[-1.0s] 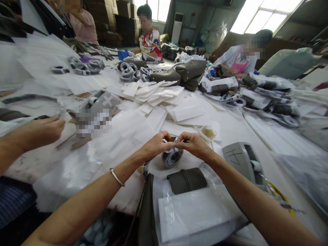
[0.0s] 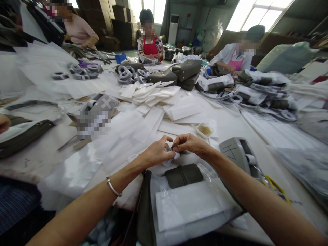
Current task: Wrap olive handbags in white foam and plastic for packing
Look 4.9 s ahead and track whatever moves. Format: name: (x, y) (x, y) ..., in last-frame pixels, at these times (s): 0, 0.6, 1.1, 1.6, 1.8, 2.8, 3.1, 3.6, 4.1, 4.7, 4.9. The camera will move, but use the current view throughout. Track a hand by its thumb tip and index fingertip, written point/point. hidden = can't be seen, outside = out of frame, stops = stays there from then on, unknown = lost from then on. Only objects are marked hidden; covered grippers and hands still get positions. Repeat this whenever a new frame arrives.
foam-wrapped olive handbag: (186, 199) (186, 199) (186, 199) (186, 199) (186, 199) (186, 199) (186, 199) (186, 199) (186, 199) (186, 199) (191, 219)
coiled plastic-wrapped strap: (170, 152) (169, 151) (170, 150) (169, 150) (169, 151) (162, 149) (159, 146) (156, 150) (160, 151) (162, 149) (177, 160)
left hand: (174, 154)/(173, 144) (171, 147)/(170, 144) (174, 147)/(169, 144) unknown
right hand: (173, 150)/(175, 147) (180, 147)/(171, 147) (206, 154)/(197, 146) (273, 184)/(264, 183) (271, 183)/(265, 181) (171, 150)/(172, 152) (162, 146)/(169, 152) (164, 150)/(168, 146) (164, 147)/(163, 139) (218, 235)/(205, 231) (226, 242)/(201, 221)

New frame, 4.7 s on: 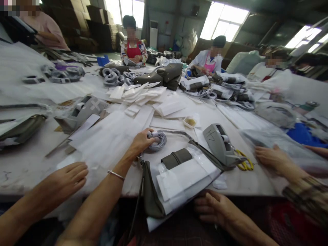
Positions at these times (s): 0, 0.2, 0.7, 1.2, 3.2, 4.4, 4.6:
foam-wrapped olive handbag: (179, 178) (184, 180) (198, 136) (203, 113) hidden (221, 117) (221, 117)
coiled plastic-wrapped strap: (156, 141) (158, 139) (183, 81) (181, 62) hidden (206, 103) (206, 103)
olive handbag with gold clasp: (148, 79) (148, 79) hidden hidden (147, 79) (168, 37) outside
left hand: (157, 140)/(155, 134) (168, 139)/(168, 125) (220, 61)/(218, 41) (214, 41)/(208, 28) unknown
right hand: (206, 193)/(198, 198) (211, 193)/(194, 188) (208, 152)/(201, 148) (218, 120)/(219, 118) (149, 84)/(149, 81) (175, 21)/(177, 26) outside

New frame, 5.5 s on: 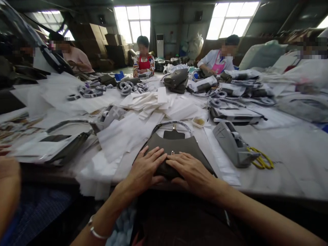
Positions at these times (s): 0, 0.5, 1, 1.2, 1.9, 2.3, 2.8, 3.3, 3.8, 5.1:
olive handbag with gold clasp: (173, 153) (176, 147) (174, 146) (174, 146) (176, 146) (175, 145) (175, 148) (176, 147) (177, 147) (177, 150)
white foam sheet: (120, 137) (120, 137) (120, 137) (120, 137) (120, 137) (120, 137) (120, 137) (120, 137) (112, 145) (181, 140)
left hand: (163, 172)/(166, 154) (173, 158)/(178, 150) (161, 158)/(168, 149) (160, 159)/(168, 149) (171, 168)/(164, 147) (155, 136)/(156, 132) (176, 115)/(175, 110) (127, 121)/(124, 120) (119, 134)/(117, 131) (190, 141)/(191, 142)
right hand: (174, 179)/(166, 164) (193, 158)/(182, 150) (200, 157)/(186, 153) (194, 161)/(185, 152) (174, 163)/(168, 146) (173, 165)/(167, 148) (173, 166)/(166, 147) unknown

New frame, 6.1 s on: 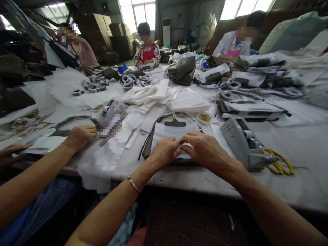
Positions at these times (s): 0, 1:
left hand: (180, 150)/(178, 147) (175, 153)/(174, 155)
right hand: (182, 145)/(181, 145) (181, 152)/(182, 156)

